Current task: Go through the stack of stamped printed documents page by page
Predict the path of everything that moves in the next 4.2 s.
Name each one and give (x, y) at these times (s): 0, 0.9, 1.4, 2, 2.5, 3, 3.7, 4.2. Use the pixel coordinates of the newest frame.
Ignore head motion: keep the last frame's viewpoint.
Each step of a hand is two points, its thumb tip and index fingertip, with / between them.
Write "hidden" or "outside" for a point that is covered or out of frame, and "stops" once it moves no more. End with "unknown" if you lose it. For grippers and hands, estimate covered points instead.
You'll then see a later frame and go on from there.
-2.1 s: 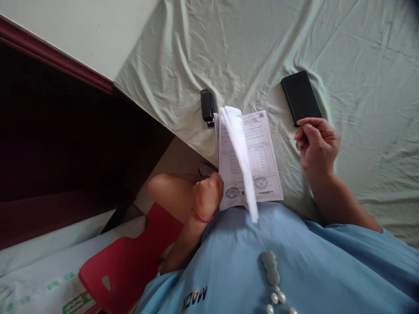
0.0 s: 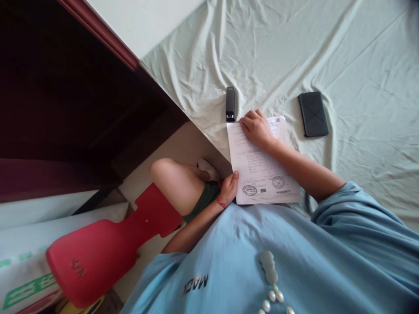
left hand: (238, 172)/(243, 180) (242, 163)/(242, 169) (245, 152)/(245, 166) (245, 152)/(243, 161) (245, 155)/(247, 166) (234, 142)/(238, 150) (234, 129)/(241, 142) (239, 125)/(241, 139)
right hand: (242, 123)/(238, 126) (238, 120)/(243, 125) (242, 122)/(232, 117) (237, 151)/(227, 153) (241, 124)/(231, 119) (240, 120)/(240, 127) (235, 122)/(225, 123) (234, 115)/(239, 123)

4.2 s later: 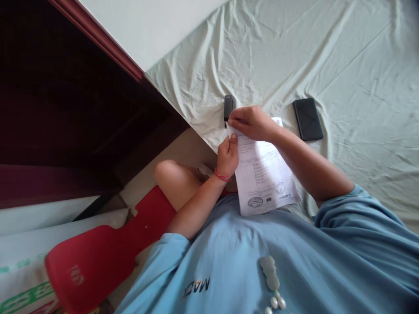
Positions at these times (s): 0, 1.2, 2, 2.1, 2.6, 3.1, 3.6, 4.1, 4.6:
stack of stamped printed documents: (263, 167) (257, 159) (255, 158) (255, 158) (256, 159) (256, 158) (255, 159) (257, 161) (253, 168)
left hand: (236, 131)/(239, 144) (227, 129)/(220, 125) (225, 128)/(224, 129) (225, 128)/(225, 129) (224, 128)/(225, 130) (225, 128)/(226, 130) (226, 129)/(226, 130) (228, 134)/(227, 136) (224, 142)/(222, 147)
right hand: (231, 121)/(236, 128) (233, 121)/(236, 126) (235, 117)/(237, 125) (235, 117)/(237, 125) (237, 116)/(222, 112) (239, 122)/(223, 121) (241, 125)/(222, 123) (242, 121)/(225, 116) (279, 131)/(282, 122)

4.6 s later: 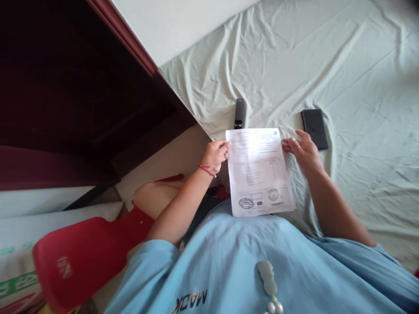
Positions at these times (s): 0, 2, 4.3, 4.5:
stack of stamped printed documents: (259, 171) (263, 162) stops
left hand: (233, 143)/(230, 148) (196, 225)/(196, 226) unknown
right hand: (287, 138)/(289, 130) (281, 157)/(275, 159) stops

